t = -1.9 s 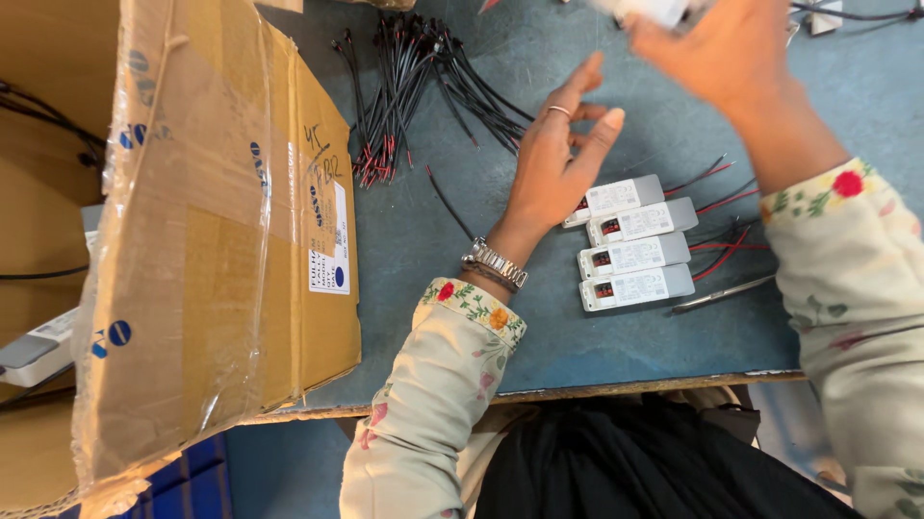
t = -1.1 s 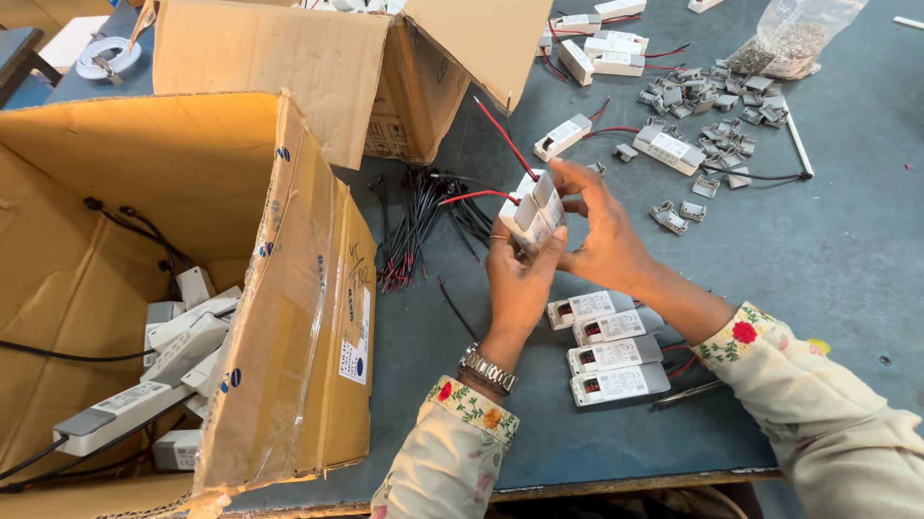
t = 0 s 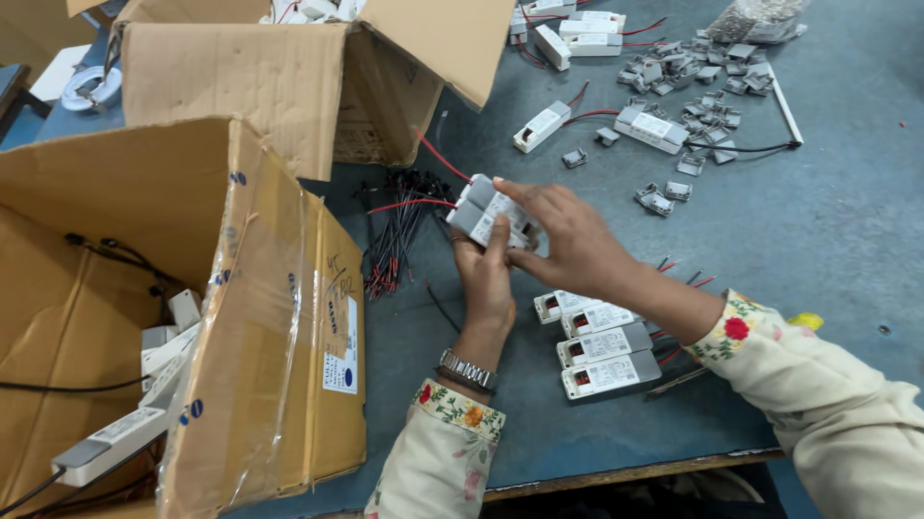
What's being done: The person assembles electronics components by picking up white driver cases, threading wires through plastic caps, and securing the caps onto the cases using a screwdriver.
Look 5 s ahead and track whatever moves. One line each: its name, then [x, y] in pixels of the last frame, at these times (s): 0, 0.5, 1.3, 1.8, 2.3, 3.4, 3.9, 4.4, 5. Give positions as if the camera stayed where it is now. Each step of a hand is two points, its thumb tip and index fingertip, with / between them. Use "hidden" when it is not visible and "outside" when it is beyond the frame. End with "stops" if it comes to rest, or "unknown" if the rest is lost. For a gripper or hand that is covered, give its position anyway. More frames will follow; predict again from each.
white driver case with grey cap: [487, 225] [508, 315] [584, 271] stops
white driver case with grey cap: [498, 200] [527, 219] [567, 246] [574, 241] [573, 241] [567, 236] [568, 241] [576, 253] [569, 258]
yellow-handled screwdriver: [696, 375] [696, 375] [696, 375] [754, 351] [707, 160] [726, 199] [760, 204] [656, 164] [691, 252]
left hand: [498, 217]/[480, 199] [513, 293]/[522, 274] [517, 257]/[513, 228] [597, 315]/[575, 234] [602, 313]/[573, 236] [606, 321]/[577, 247] [588, 283]/[565, 236] [560, 263]/[570, 256] [583, 275]/[576, 233]
right hand: [511, 258]/[497, 179] [543, 309]/[476, 278] [664, 256]/[657, 240] [762, 350]/[755, 342] [689, 153]/[666, 192] [710, 190]/[698, 230] [756, 190]/[725, 235] [644, 152]/[643, 201] [661, 257]/[657, 253]

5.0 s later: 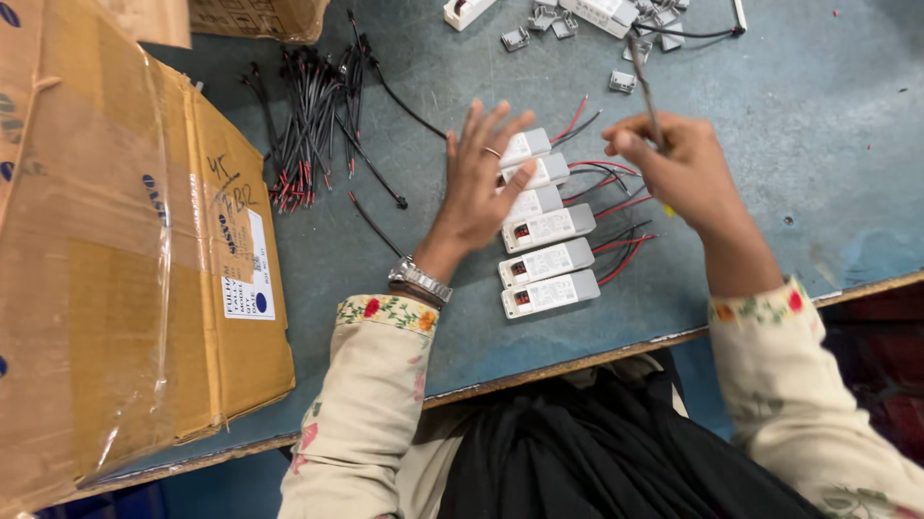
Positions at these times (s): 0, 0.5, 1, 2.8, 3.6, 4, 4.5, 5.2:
yellow-handled screwdriver: [657, 137] [606, 277] [682, 109] [772, 55] [760, 39] [754, 41] [753, 42] [725, 44]
white driver case with black cable: [601, 10] [601, 10] [601, 10] outside [720, 196] [706, 197] [703, 218] hidden
left hand: [535, 169]/[527, 116] [550, 184]/[548, 136] [566, 211]/[556, 147] outside [651, 238]/[611, 175] [653, 240]/[605, 183] [651, 251]/[602, 195] unknown
right hand: [622, 145]/[617, 140] [573, 293]/[593, 202] [649, 114]/[658, 80] [805, 13]/[768, 17] [766, 13]/[731, 26] [761, 12]/[727, 27] [760, 11]/[726, 27] [733, 8]/[699, 28]

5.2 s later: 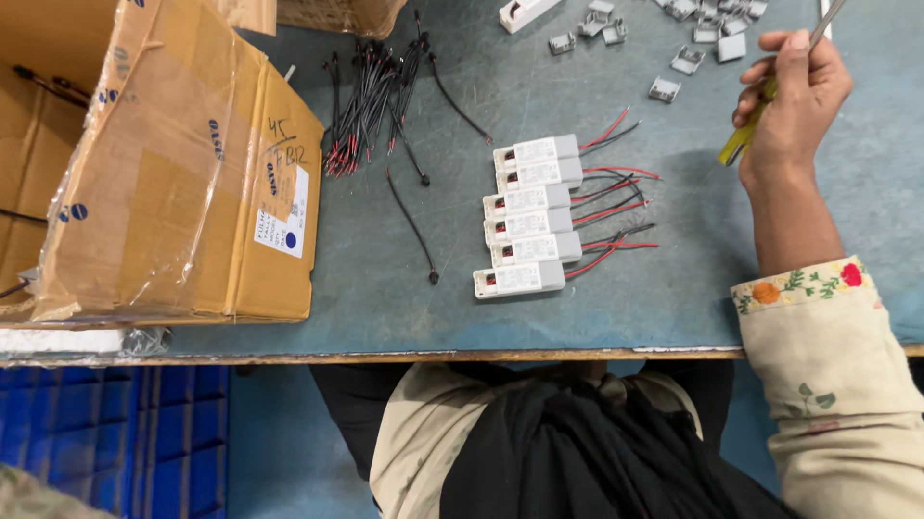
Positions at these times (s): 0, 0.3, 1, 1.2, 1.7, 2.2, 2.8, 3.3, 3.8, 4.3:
yellow-handled screwdriver: [787, 72] [787, 85] [790, 37] [810, 43] [806, 53] outside outside [683, 17] [701, 22] [670, 12]
white driver case with grey cap: [527, 12] [527, 12] outside [570, 46] [558, 112] [557, 115] [547, 93] [540, 89] [540, 84] [539, 81]
right hand: [801, 37]/[764, 55] [809, 42]/[768, 61] [803, 28]/[745, 48] [822, 30]/[778, 35] outside/[793, 73] outside/[648, 14] outside/[624, 20] [676, 4]/[665, 6] outside/[671, 41] [640, 48]/[638, 13]

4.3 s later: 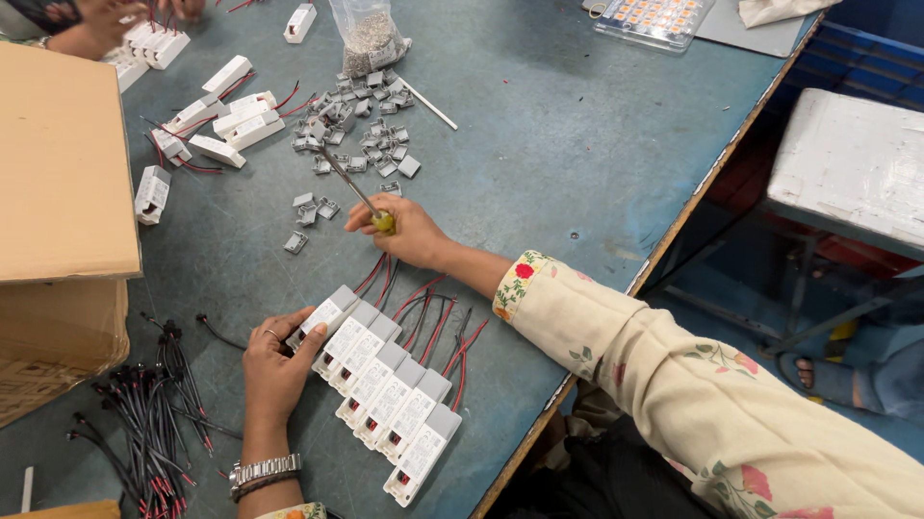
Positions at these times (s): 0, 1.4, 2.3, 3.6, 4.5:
yellow-handled screwdriver: [371, 211] [383, 209] [395, 226] [432, 268] [432, 274]
white driver case with grey cap: [323, 317] [326, 319] [346, 335] [330, 358] [330, 358]
short black connector cable: [221, 337] [221, 337] [221, 337] [231, 459] [319, 423]
left hand: [322, 329]/[309, 311] [325, 330]/[312, 314] [338, 348]/[332, 335] [299, 392]/[292, 391] [340, 396]/[337, 394]
right hand: [374, 240]/[351, 227] [363, 243]/[359, 228] [389, 244]/[382, 230] [412, 280]/[398, 259] [360, 378]/[358, 371]

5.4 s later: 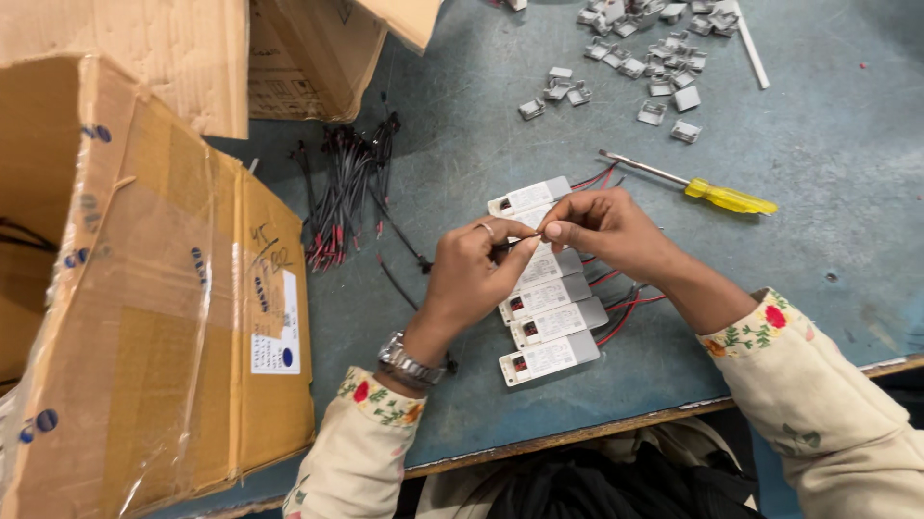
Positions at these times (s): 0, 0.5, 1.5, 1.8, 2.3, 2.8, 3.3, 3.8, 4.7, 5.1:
yellow-handled screwdriver: [690, 185] [690, 179] [708, 127] [628, 118] [620, 117] [514, 138] [504, 141] [498, 142] [506, 158] [497, 161]
short black connector cable: [488, 249] [430, 227] [427, 232] [426, 229] [425, 230] [417, 232] [418, 231] [417, 231] [415, 224] [420, 231]
left hand: [531, 242]/[526, 234] [492, 221]/[490, 217] [485, 220]/[481, 216] [484, 219]/[483, 220] [481, 223]/[481, 222] [479, 224]/[479, 225] [475, 225]/[473, 230] [470, 226]/[470, 236] [476, 228]/[478, 228] [489, 223]/[485, 225]
right hand: [549, 231]/[543, 236] [631, 175]/[637, 146] [747, 114]/[792, 73] [646, 97]/[661, 48] [629, 113]/[671, 34] [526, 154]/[536, 73] [523, 158]/[540, 77] [518, 159]/[531, 78] [512, 177]/[526, 109] [507, 181]/[519, 111]

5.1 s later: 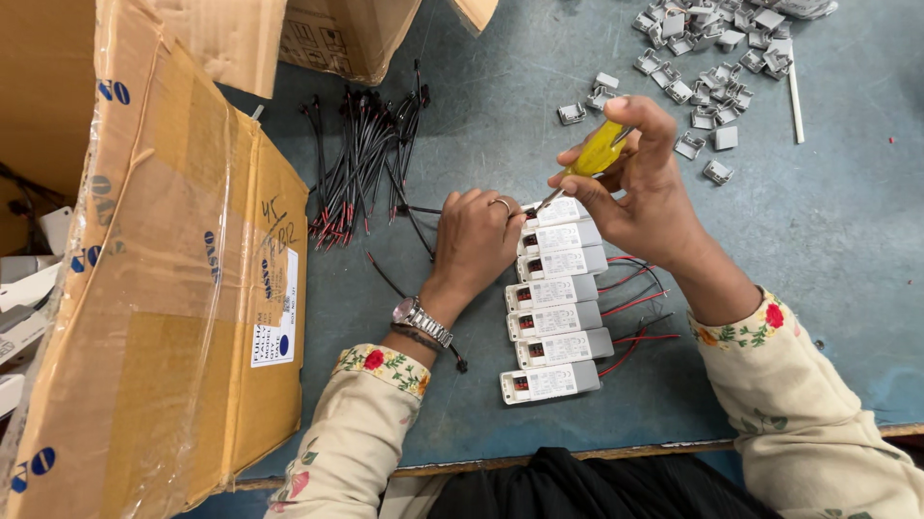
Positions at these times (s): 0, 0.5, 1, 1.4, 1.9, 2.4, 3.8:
yellow-handled screwdriver: [582, 166] [597, 152] [599, 163] [609, 159] [587, 169] [598, 173] [595, 167]
short black connector cable: [448, 212] [449, 215] [455, 215] [457, 223] [467, 226] stops
short black connector cable: hidden hidden hidden hidden [427, 227] [426, 260] [447, 265]
left hand: [523, 216]/[517, 217] [520, 217]/[515, 218] [521, 224]/[510, 231] [534, 222]/[521, 223] [445, 239]/[418, 239] [416, 213]/[395, 213] [514, 255]/[508, 248]
right hand: [563, 180]/[609, 111] [585, 162]/[645, 90] [582, 175]/[630, 103] [590, 172]/[633, 95] [569, 170]/[615, 105] [580, 181]/[614, 111] [573, 177]/[620, 112]

